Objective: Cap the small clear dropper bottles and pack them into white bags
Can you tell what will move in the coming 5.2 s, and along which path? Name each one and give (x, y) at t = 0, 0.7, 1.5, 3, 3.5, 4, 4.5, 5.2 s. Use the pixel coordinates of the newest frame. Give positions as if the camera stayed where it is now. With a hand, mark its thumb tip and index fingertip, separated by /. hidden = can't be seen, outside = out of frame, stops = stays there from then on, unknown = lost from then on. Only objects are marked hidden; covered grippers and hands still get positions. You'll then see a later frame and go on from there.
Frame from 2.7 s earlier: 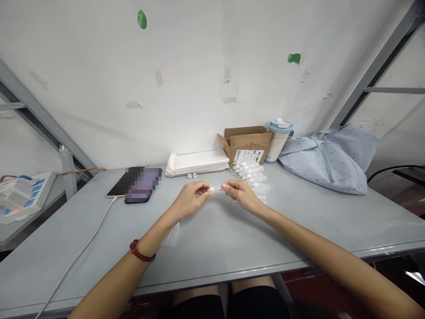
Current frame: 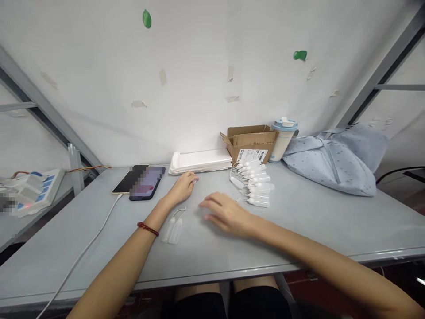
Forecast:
small clear dropper bottle: (176, 230) (184, 222) (211, 185) (214, 191) (215, 189) stops
small white bottle cap: (195, 178) (196, 181) (197, 178) (208, 189) (209, 188) (211, 188) (209, 187) (211, 185)
left hand: (193, 181)/(200, 180) (195, 183)/(200, 180) (201, 179)/(201, 180) (211, 186)/(210, 193) (212, 184)/(208, 196) (214, 185)/(212, 194) stops
right hand: (206, 217)/(199, 208) (182, 255)/(180, 233) (211, 202)/(209, 196) (220, 188)/(220, 187) (219, 187)/(220, 186) (219, 184)/(221, 186) (216, 190)/(215, 187) (216, 186)/(219, 195)

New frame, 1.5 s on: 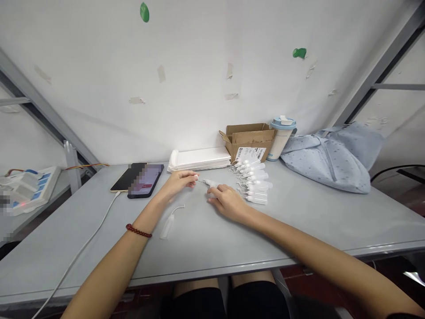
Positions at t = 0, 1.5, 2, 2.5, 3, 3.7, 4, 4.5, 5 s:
small white bottle cap: (197, 176) (207, 187) (208, 186) (211, 186) (208, 185) (210, 183) (210, 183) (209, 185) (213, 188)
left hand: (200, 177)/(200, 178) (210, 184)/(209, 191) (211, 182)/(207, 194) (213, 183)/(212, 191) (211, 179)/(207, 191) (211, 182)/(209, 191) (211, 179)/(208, 191) (211, 179)/(206, 194) (216, 185)/(212, 195)
right hand: (210, 200)/(208, 194) (219, 186)/(219, 185) (218, 185)/(219, 184) (219, 182)/(221, 184) (215, 188)/(214, 185) (215, 184)/(218, 192) (215, 187)/(212, 185) (214, 189)/(211, 185) (217, 184)/(220, 195)

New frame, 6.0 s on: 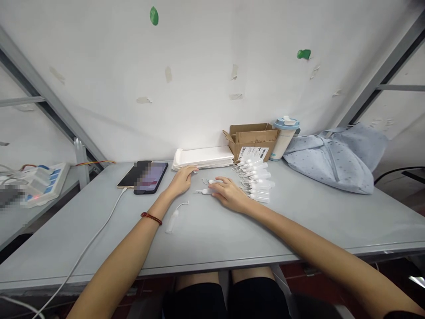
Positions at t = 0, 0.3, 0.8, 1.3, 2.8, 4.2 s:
small clear dropper bottle: (208, 191) (218, 185) (227, 176) stops
small clear dropper bottle: (215, 182) (223, 179) (236, 173) stops
small clear dropper bottle: (172, 222) (172, 222) (172, 222) (188, 209) (221, 186) (224, 186)
small white bottle cap: (211, 182) (219, 178) (231, 170) stops
small white bottle cap: (195, 172) hidden hidden hidden (218, 185) (220, 186)
left hand: (189, 175)/(199, 172) (189, 175)/(198, 173) (190, 175)/(198, 173) (189, 175)/(198, 172) (219, 187)/(219, 192) (220, 183)/(217, 192)
right hand: (214, 194)/(208, 189) (222, 189)/(219, 185) (193, 223)/(187, 209) (185, 225)/(189, 219) (227, 192)/(226, 192) (225, 185)/(228, 184)

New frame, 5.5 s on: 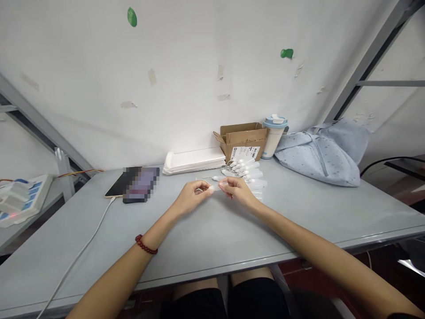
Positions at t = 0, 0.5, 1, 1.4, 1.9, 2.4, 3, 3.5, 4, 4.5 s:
left hand: (214, 190)/(213, 192) (214, 186)/(212, 197) (216, 191)/(214, 194) (214, 184)/(214, 197) (214, 191)/(210, 200) (215, 185)/(215, 196) (208, 179)/(207, 187) (207, 180)/(207, 187) (209, 181)/(209, 190) (210, 182)/(209, 191)
right hand: (219, 184)/(220, 189) (218, 185)/(216, 185) (220, 180)/(230, 191) (219, 181)/(223, 191) (219, 181)/(228, 191) (217, 187)/(213, 185) (221, 182)/(218, 178) (220, 183)/(217, 179) stops

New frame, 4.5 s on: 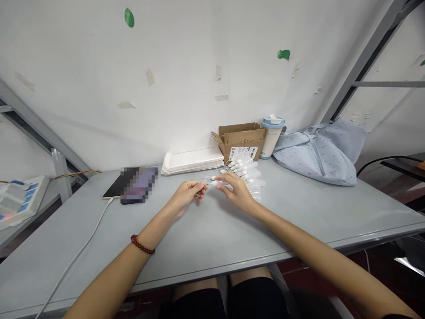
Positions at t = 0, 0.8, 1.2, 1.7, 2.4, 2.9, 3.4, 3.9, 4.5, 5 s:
small clear dropper bottle: (217, 179) (217, 179) (217, 179) (217, 179) (217, 179) (217, 179) (217, 179) (215, 179) (213, 186) (215, 182)
small clear dropper bottle: (213, 184) (214, 185) (215, 187) (215, 189) (213, 185) (215, 190) (214, 188) (189, 175) stops
small white bottle cap: (210, 186) (211, 186) (212, 187) (213, 189) (211, 185) (213, 190) (213, 188) (184, 175) (184, 178) hidden
left hand: (208, 182)/(207, 191) (209, 183)/(206, 193) (210, 185)/(207, 194) (210, 187)/(210, 195) (206, 182)/(207, 190) (212, 191)/(207, 197) (211, 189)/(206, 195) (183, 174)/(181, 178) (182, 179)/(184, 178) (203, 184)/(203, 187)
right hand: (218, 185)/(214, 181) (217, 187)/(213, 184) (217, 188)/(213, 185) (217, 190)/(214, 187) (217, 187)/(215, 183) (217, 192)/(214, 190) (215, 191)/(212, 187) (216, 190)/(213, 179) (219, 190)/(214, 192) (219, 184)/(217, 185)

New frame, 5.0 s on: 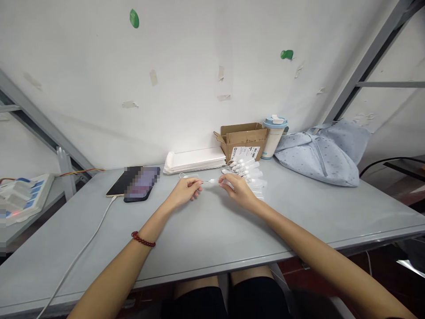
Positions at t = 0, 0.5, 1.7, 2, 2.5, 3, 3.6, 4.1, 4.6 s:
small clear dropper bottle: (216, 181) (219, 178) (218, 183) (220, 185) (220, 187) (221, 182) (221, 188) (219, 184) (189, 179)
left hand: (205, 183)/(204, 185) (206, 181)/(203, 186) (209, 185)/(209, 190) (211, 190)/(212, 196) (213, 191)/(212, 197) (212, 189)/(211, 191) (215, 192)/(212, 199) (212, 188)/(209, 194) (184, 183)/(178, 188)
right hand: (221, 183)/(219, 184) (224, 175)/(222, 177) (223, 176)/(223, 183) (224, 178)/(224, 188) (223, 179)/(222, 189) (225, 174)/(225, 184) (223, 180)/(224, 191) (222, 178)/(220, 184) (224, 187)/(226, 178)

